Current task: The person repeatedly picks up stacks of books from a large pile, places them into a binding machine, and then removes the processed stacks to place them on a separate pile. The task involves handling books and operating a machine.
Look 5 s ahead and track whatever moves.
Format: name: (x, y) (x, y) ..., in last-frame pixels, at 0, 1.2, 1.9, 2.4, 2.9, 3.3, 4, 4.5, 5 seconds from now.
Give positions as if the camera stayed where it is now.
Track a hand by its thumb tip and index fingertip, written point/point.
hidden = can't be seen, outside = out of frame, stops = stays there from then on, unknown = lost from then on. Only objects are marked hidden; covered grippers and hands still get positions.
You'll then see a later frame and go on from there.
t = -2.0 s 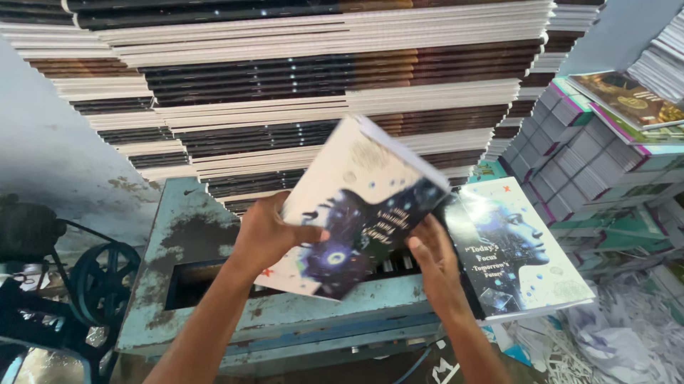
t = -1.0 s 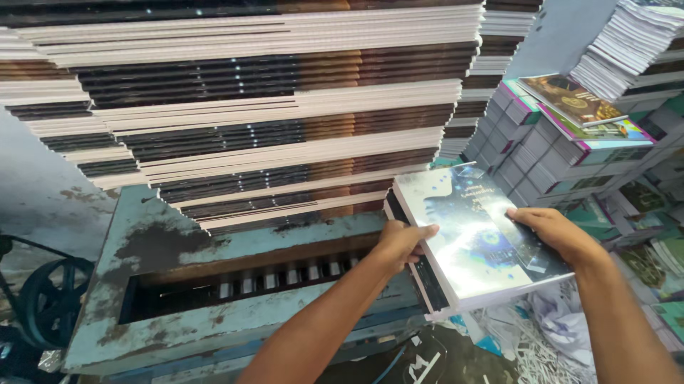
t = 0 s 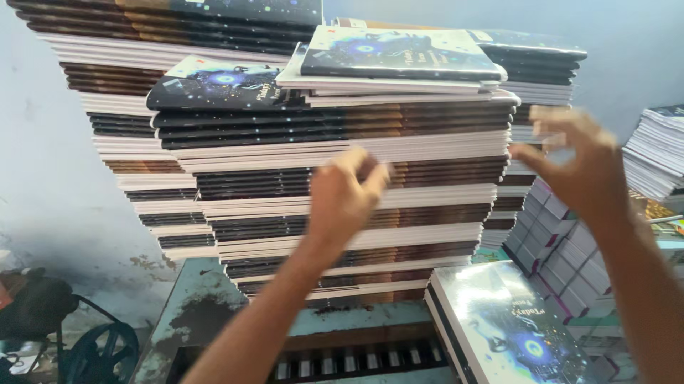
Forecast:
stack of blue-and-white illustrated notebooks: (395, 62) (419, 70) (366, 67) (382, 73) (384, 65) (401, 64) (410, 53) (407, 63) (409, 77)
left hand: (387, 171)/(378, 171) (404, 61)/(401, 63) (299, 75)/(308, 24) (345, 109)/(357, 38) (337, 83)/(325, 31) (342, 83)/(368, 49) (362, 64)/(380, 41) (350, 83)/(367, 37) (364, 94)/(386, 64)
right hand: (510, 152)/(533, 115) (478, 114)/(520, 43) (400, 81)/(403, 65) (409, 112)/(406, 34) (441, 110)/(433, 52) (443, 98)/(441, 53) (459, 82)/(472, 30) (504, 16)/(510, 30) (427, 133)/(444, 52)

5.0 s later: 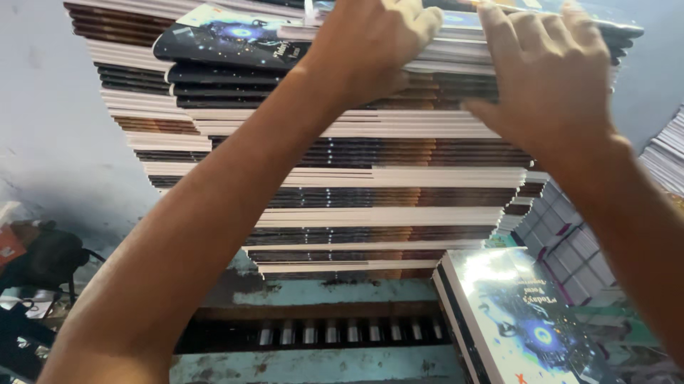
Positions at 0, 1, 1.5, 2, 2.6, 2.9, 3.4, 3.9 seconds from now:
stack of blue-and-white illustrated notebooks: (449, 37) (325, 182) (327, 295) (342, 308) (354, 300) (350, 301) (367, 307) (366, 298)
left hand: (399, 52)/(431, 17) (248, 192)/(188, 159) (302, 316)/(269, 286) (291, 331)/(276, 290) (308, 310)/(302, 288) (300, 317)/(295, 282) (311, 320)/(303, 275) (354, 315)/(351, 273)
right hand: (466, 103)/(503, 6) (452, 214)/(450, 151) (365, 305)/(361, 275) (391, 326)/(389, 274) (406, 311)/(406, 278) (406, 317)/(409, 278) (420, 321)/(418, 295) (415, 328)/(421, 291)

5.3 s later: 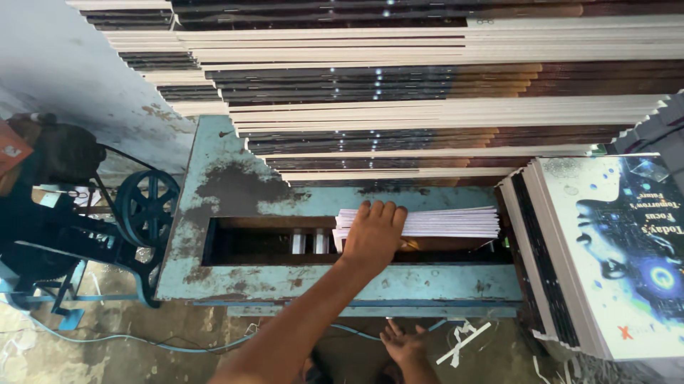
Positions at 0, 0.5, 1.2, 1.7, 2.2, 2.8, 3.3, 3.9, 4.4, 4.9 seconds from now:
right hand: (419, 321)/(395, 321) (384, 332)/(376, 328) (410, 254)/(424, 213) (406, 254)/(418, 213) (408, 254)/(425, 227) stops

